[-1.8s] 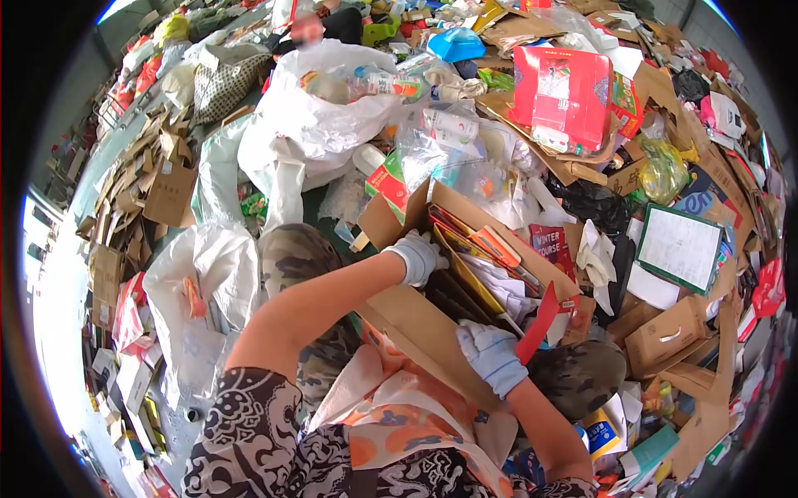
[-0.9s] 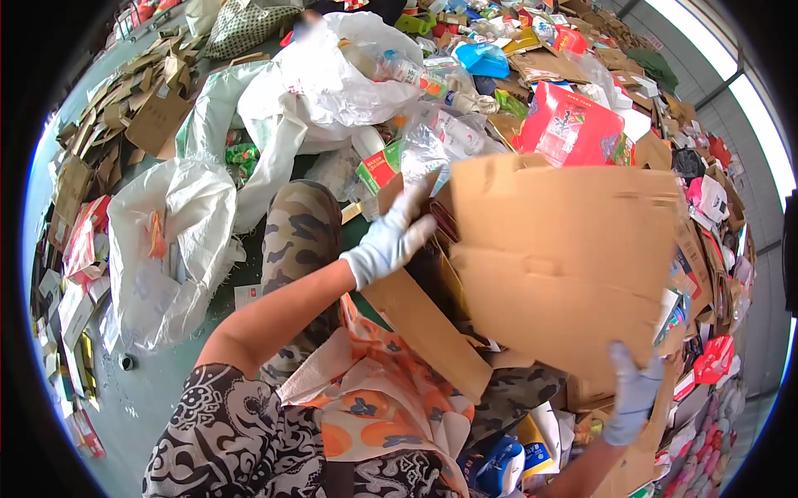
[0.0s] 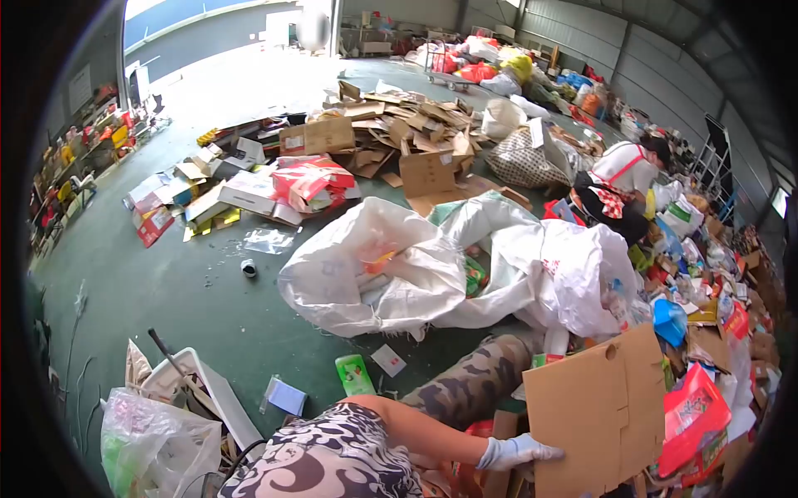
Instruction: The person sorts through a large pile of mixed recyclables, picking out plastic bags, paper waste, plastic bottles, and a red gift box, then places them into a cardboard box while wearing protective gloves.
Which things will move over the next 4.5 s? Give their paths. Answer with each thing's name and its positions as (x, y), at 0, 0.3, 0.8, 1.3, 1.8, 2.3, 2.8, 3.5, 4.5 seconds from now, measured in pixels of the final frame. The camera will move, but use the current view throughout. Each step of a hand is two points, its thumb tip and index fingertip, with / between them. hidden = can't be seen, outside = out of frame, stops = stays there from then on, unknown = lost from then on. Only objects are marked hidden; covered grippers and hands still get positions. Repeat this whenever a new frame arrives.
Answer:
open red gift box with brown interior: (499, 473) (499, 473) (533, 477) (544, 478) (542, 480) (530, 476) (559, 484) outside outside
large brown cardboard sheet: (595, 411) (567, 333) (563, 472) (532, 88) hidden hidden hidden hidden hidden
flattened orange and yellow toy package: (504, 468) (504, 468) (504, 468) (504, 468) (504, 468) (494, 463) (508, 487) (543, 357) (531, 352)
left hand: (563, 448)/(566, 443) (544, 341)/(552, 353) (545, 451)/(537, 460) (526, 130)/(547, 143) (554, 433)/(563, 417) (532, 453)/(538, 444) (585, 458)/(591, 447) (545, 296)/(550, 284) (474, 369)/(484, 370)
right hand: (586, 479)/(582, 463) (566, 479)/(560, 469) (508, 485)/(520, 484) (501, 488)/(507, 489) (518, 490)/outside (508, 489)/(506, 492) outside outside outside/(520, 496)

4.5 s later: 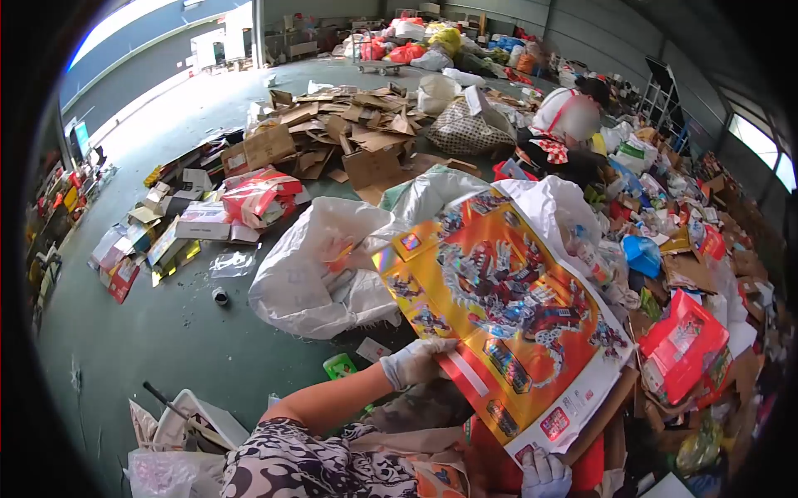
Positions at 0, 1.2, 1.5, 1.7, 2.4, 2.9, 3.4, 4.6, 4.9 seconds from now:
open red gift box with brown interior: (574, 454) (536, 438) (580, 443) (563, 441) (570, 429) (570, 429) (570, 429) (502, 448) (491, 449)
flattened orange and yellow toy package: (505, 311) hidden hidden hidden (174, 218) (174, 218) (174, 218) hidden hidden
flattened red illustrated toy package: hidden (515, 442) (534, 449) (576, 430) (616, 199) (606, 246) (533, 273) (190, 198) (190, 198)
thin brown cardboard piece: hidden hidden hidden hidden hidden hidden hidden (511, 444) (476, 446)
left hand: (450, 339)/(460, 338) (519, 417)/(534, 416) (535, 416)/(540, 409) (574, 395)/(581, 386) (553, 232)/(552, 219) (560, 245)/(556, 236) (471, 278)/(481, 279) (492, 427)/(505, 432) (469, 412)/(471, 423)
right hand: (531, 466)/(530, 452) outside/(504, 493) (606, 458)/(610, 449) (596, 466)/(604, 459) (629, 443)/(632, 422) (646, 382)/(645, 374) (593, 392)/(590, 383) (497, 484)/(498, 481) (487, 484)/(488, 484)

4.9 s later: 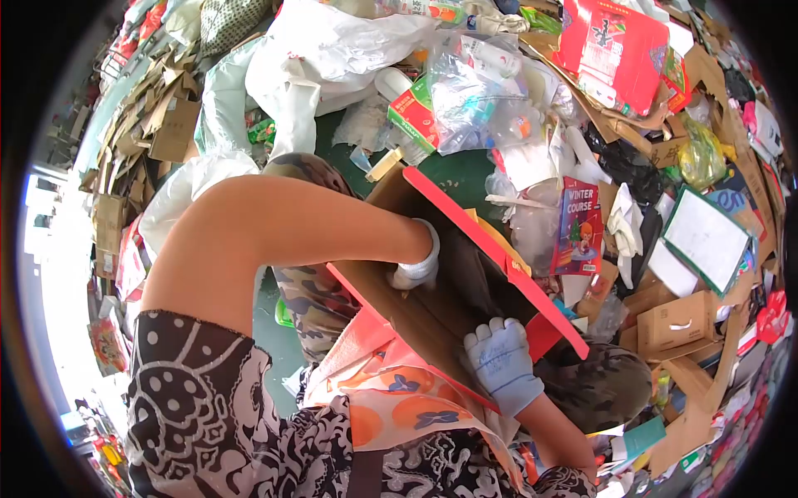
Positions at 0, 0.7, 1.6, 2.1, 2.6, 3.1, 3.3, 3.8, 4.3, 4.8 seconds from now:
open red gift box with brown interior: (459, 293) (496, 247) (463, 246) (472, 256) (472, 245) (445, 219) (460, 218) (489, 219) (469, 239) (478, 239)
thin brown cardboard piece: (436, 305) (503, 254) outside hidden hidden hidden hidden hidden hidden hidden
navy paper gift bag filled with packaging: (626, 419) (626, 419) (626, 419) (626, 419) (626, 419) (626, 419) (596, 428) (589, 425) (668, 370) hidden
left hand: (394, 276)/(414, 279) (473, 247)/(485, 238) (188, 36)/(221, 14) (458, 169)/(473, 134) (442, 134)/(445, 101) (396, 147)/(413, 119) (442, 165)/(443, 133) (497, 286)/(512, 274) (474, 341)/(489, 309) (511, 29)/(513, 14)
right hand: (479, 346)/(482, 345) (523, 336)/(541, 319) (489, 319)/(494, 306) (477, 242)/(490, 225) (446, 258)/(442, 250) (623, 366)/(646, 355) (541, 402)/(563, 393) (547, 425)/(572, 415) (667, 388)/(683, 381) (656, 235)/(652, 208)

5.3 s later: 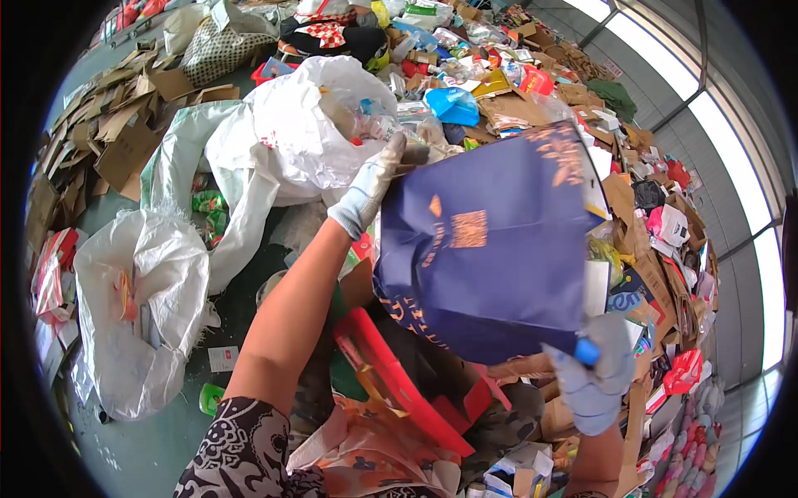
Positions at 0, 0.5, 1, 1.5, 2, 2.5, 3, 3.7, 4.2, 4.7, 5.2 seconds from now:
open red gift box with brown interior: (411, 373) (411, 373) (384, 350) (401, 340) (384, 354) (388, 367) (385, 378) (387, 388) (398, 396) (421, 400) (381, 371)
navy paper gift bag filled with packaging: (489, 249) (528, 339) (502, 354) (491, 326) (477, 369) (458, 352) (414, 323) (402, 351) (404, 351) (440, 392) (385, 337)
small gold carton: (320, 273) (320, 273) (320, 273) (320, 273) (320, 273) (320, 273) (320, 273) (320, 273) (320, 273) (327, 278) (308, 200)
left hand: (398, 136)/(424, 155) (422, 246)/(475, 262) (399, 439)/(413, 416) (427, 363)/(424, 348) (393, 390)/(384, 378) (397, 404)/(392, 385) (411, 397)/(414, 375) (408, 404)/(411, 381) (297, 226)/(301, 227) (324, 285)/(317, 273) (335, 220)/(339, 214)
right hand: (552, 348)/(583, 323) (664, 260)/(661, 234) (589, 258)/(584, 230) (489, 293)/(484, 273) (388, 315)/(388, 309) (496, 371)/(535, 297) (406, 371)/(436, 315) (360, 363)/(374, 336) (362, 362)/(375, 337) (362, 355)/(368, 339) (368, 353)/(371, 335)

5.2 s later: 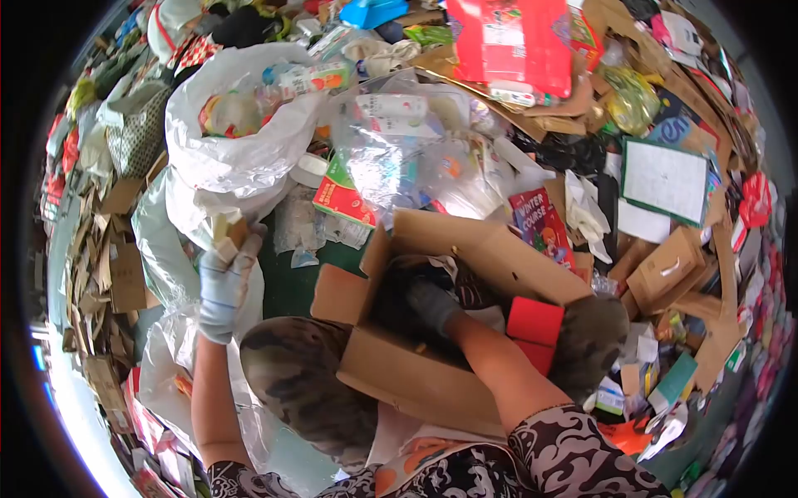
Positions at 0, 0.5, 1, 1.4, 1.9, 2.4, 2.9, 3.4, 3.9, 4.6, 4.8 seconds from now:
open red gift box with brown interior: (443, 317) (480, 343) (447, 317) (453, 303) (449, 318) (467, 326) (405, 283) (410, 267) (399, 269) (400, 260) (402, 260)
navy paper gift bag filled with packaging: (424, 289) (447, 307) stops
small gold carton: (229, 237) (443, 315) (439, 302) (436, 294) (436, 294) hidden hidden hidden hidden hidden hidden
folded brown paper bag with red print: (581, 266) (581, 266) (581, 266) (579, 281) (685, 244) (447, 283) stops
bunch of white paper cards and tags: hidden (566, 339) (566, 339) (566, 339) (566, 339) (566, 339) (566, 339) (576, 349) (516, 367) (538, 358) (536, 352)
left hand: (253, 246)/(253, 236) (461, 344)/(466, 295) (481, 399)/(479, 372) (494, 382)/(502, 361) (497, 377)/(498, 364) (480, 375)/(478, 373) (419, 340)/(410, 336) (421, 339)/(407, 329) (408, 343)/(397, 329) (412, 341)/(399, 330) (415, 340)/(403, 330)
right hand: (414, 314)/(409, 294) (644, 303)/(643, 285) (561, 315)/(566, 311) (571, 313)/(581, 306) (670, 295)/(686, 278) (630, 322)/(654, 294) (550, 348)/(553, 357) (562, 345)/(570, 349) (514, 367)/(530, 369) (545, 360)/(566, 357) (545, 358)/(553, 356)

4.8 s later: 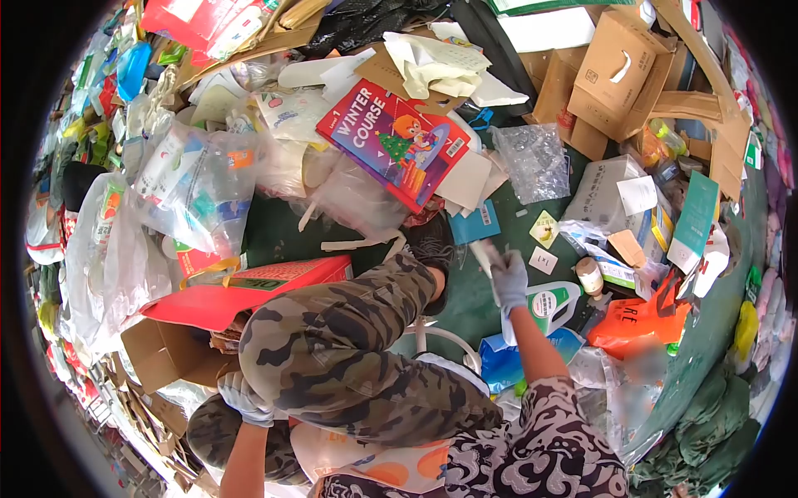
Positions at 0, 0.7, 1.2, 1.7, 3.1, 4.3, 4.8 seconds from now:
open red gift box with brown interior: (206, 326) (216, 354) (221, 348) (220, 340) (208, 365) (213, 333) (205, 353)
bunch of white paper cards and tags: (486, 259) (181, 190) (224, 339) stops
red and purple Winter Course booklet: (393, 141) (393, 141) (393, 141) (393, 141) (529, 88) (524, 212) (524, 212)
narrow off-white paper strip: (362, 243) (362, 243) (362, 243) (349, 240) (596, 192) hidden hidden
long white paper wrapper with pink end: hidden hidden hidden hidden hidden (404, 21) (111, 159)
right hand: (493, 269)/(503, 262) (96, 342)/(81, 291) (220, 177)/(224, 167) (367, 273)/(363, 266) (595, 131)/(603, 103) (410, 29)/(424, 25) unknown

